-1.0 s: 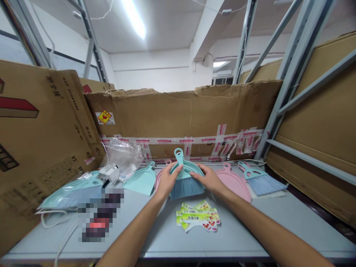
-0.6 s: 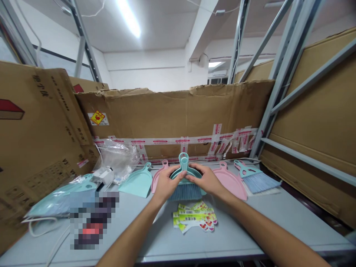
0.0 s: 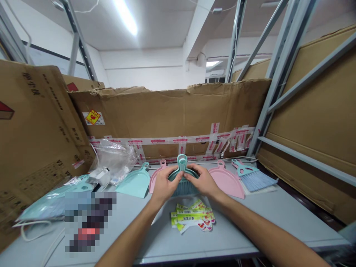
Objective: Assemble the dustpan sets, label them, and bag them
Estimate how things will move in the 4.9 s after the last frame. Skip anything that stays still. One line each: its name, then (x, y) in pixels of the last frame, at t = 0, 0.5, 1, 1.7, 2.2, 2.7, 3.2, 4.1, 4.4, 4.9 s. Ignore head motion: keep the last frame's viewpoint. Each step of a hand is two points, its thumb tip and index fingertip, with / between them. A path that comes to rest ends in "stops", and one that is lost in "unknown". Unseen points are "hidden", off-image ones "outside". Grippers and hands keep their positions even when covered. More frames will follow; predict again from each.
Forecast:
teal dustpan and brush set: (182, 182) (181, 183) (198, 177) (190, 177) (192, 176) (178, 179) (178, 169) (177, 183) (178, 182) (167, 179)
teal dustpan: (135, 183) (135, 183) (135, 183) (124, 188) (137, 189) (151, 190) (169, 194) (191, 166) stops
pink dustpan: (156, 178) (156, 178) (156, 178) (156, 178) (156, 178) (156, 178) (156, 178) (141, 181) stops
left hand: (182, 172)/(184, 168) (181, 170)/(182, 167) (169, 175)/(170, 170) (146, 172)/(146, 168) (145, 169)/(144, 168) (157, 159)/(155, 159) (166, 161)/(163, 167) (163, 178)/(158, 188) (167, 180)/(159, 189) (160, 179)/(151, 186)
right hand: (183, 174)/(182, 170) (183, 172)/(182, 168) (197, 164)/(198, 161) (195, 167)/(193, 163) (199, 167)/(195, 164) (186, 170)/(185, 169) (180, 174)/(176, 175) (195, 165)/(193, 160) stops

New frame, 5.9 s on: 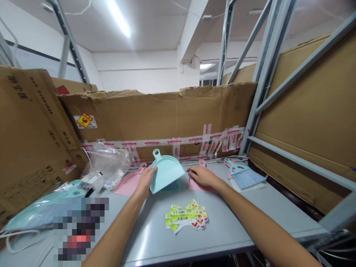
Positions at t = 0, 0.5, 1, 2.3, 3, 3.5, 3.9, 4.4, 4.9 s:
teal dustpan: (166, 172) (173, 178) (172, 179) (157, 181) (163, 181) (158, 184) (158, 184) (160, 184) (168, 178)
teal brush with blue bristles: (245, 174) (250, 175) hidden (179, 182) (172, 184) (169, 188) (168, 188) (169, 188) (168, 179)
pink dustpan: (200, 182) (209, 180) (209, 180) (209, 180) (209, 180) (209, 180) (209, 180) (209, 180) (203, 180)
left hand: (158, 167)/(159, 165) (163, 167)/(165, 168) (164, 168)/(166, 169) (173, 173)/(173, 166) (171, 172)/(172, 166) (171, 171)/(171, 173) (172, 172)/(169, 174) (171, 171)/(169, 174) (159, 168)/(157, 167)
right hand: (190, 172)/(187, 174) (229, 163)/(228, 162) unknown

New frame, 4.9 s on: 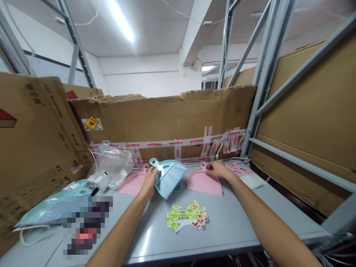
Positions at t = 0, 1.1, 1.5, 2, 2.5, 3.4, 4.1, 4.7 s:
teal dustpan: (169, 177) (203, 177) (195, 176) stops
teal brush with blue bristles: (170, 179) (200, 180) (198, 179) (195, 178) stops
pink dustpan: (205, 181) (218, 174) (200, 172) (181, 189) (177, 186) (171, 176) (174, 173) (176, 174)
pink brush with white bristles: (246, 177) (246, 177) (246, 177) (246, 177) (246, 177) hidden (183, 179) (179, 180)
left hand: (161, 168)/(159, 167) (190, 169)/(190, 170) (179, 168)/(183, 172) (173, 175)/(173, 170) (171, 175)/(172, 171) (161, 169)/(163, 165) (176, 174)/(175, 166) (171, 172)/(173, 166)
right hand: (205, 171)/(208, 171) (208, 163)/(205, 164) (199, 160)/(198, 160) (182, 172)/(179, 171) (205, 163)/(204, 162) unknown

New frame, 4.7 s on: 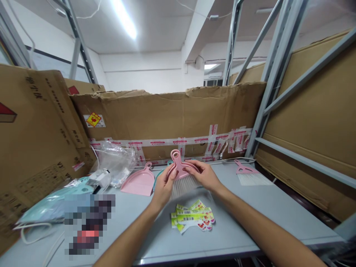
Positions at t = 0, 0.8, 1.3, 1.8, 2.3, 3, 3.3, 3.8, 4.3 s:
pink dustpan: (181, 173) (178, 177) (178, 177) (179, 180) (220, 162) (225, 174) (225, 173) (225, 174) (221, 174)
pink dustpan: (139, 181) (139, 181) (139, 181) (139, 181) (139, 181) (139, 181) (139, 181) (134, 182) (153, 178)
pink brush with white bristles: (184, 179) (179, 183) (178, 185) (180, 186) (222, 165) (228, 176) (227, 176) (227, 176) (223, 176)
left hand: (175, 171)/(177, 165) (177, 171)/(176, 170) (178, 171)/(175, 173) (177, 170)/(177, 173) (182, 179)/(177, 188) (185, 184)/(183, 189) (181, 178)/(178, 185) (152, 173)/(148, 177) (157, 168)/(154, 177)
right hand: (186, 169)/(184, 162) (183, 173)/(180, 168) (183, 173)/(180, 169) (183, 172)/(181, 168) (222, 153)/(222, 153) (225, 164)/(229, 167) (223, 165)/(228, 168) (223, 165)/(228, 168) (220, 166)/(224, 167)

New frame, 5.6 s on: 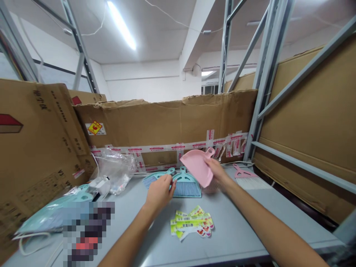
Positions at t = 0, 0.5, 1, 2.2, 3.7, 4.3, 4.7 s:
teal dustpan and brush set: (156, 179) (152, 184) (140, 187) (136, 190) stops
pink dustpan: (198, 166) (214, 179) (201, 179) (178, 182) (180, 178) stops
pink brush with white bristles: (245, 177) (245, 177) (245, 177) (241, 168) (181, 184) (178, 186) (178, 185)
left hand: (175, 182)/(171, 184) (166, 192)/(165, 197) (157, 193)/(156, 198) (171, 177)/(171, 175) (178, 177)/(180, 175) (175, 176)/(176, 171) (175, 177)/(175, 171)
right hand: (202, 158)/(201, 161) (212, 170)/(219, 175) (201, 169)/(209, 175) (230, 161)/(232, 162) (182, 168)/(183, 162) (182, 176)/(181, 173) (181, 177)/(180, 171)

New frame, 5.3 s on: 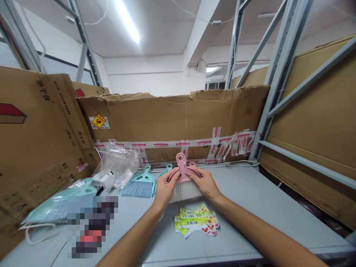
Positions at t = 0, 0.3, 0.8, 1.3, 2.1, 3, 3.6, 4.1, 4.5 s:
pink dustpan: (184, 176) (192, 176) (238, 176) (233, 178) (238, 178) stops
pink brush with white bristles: (185, 182) (194, 181) (239, 180) (233, 181) (239, 181) stops
green and yellow label card: hidden hidden (197, 223) (197, 223) (200, 211) (172, 186) (172, 187) (175, 186) (175, 186)
green and yellow label card: hidden hidden hidden hidden hidden (193, 221) (193, 221) (184, 224) (182, 212)
left hand: (180, 172)/(181, 168) (180, 172)/(182, 167) (155, 217)/(157, 208) outside/(104, 256) (141, 245)/(145, 235) (167, 182)/(162, 177) (163, 182)/(163, 175) (168, 180)/(170, 180) (170, 181)/(172, 181)
right hand: (186, 173)/(184, 168) (194, 167)/(192, 164) (233, 170)/(233, 172) (231, 166)/(231, 166) (208, 199)/(206, 191) (179, 187)/(177, 173) (179, 185)/(177, 184) (186, 241)/(178, 223) (181, 223)/(176, 212)

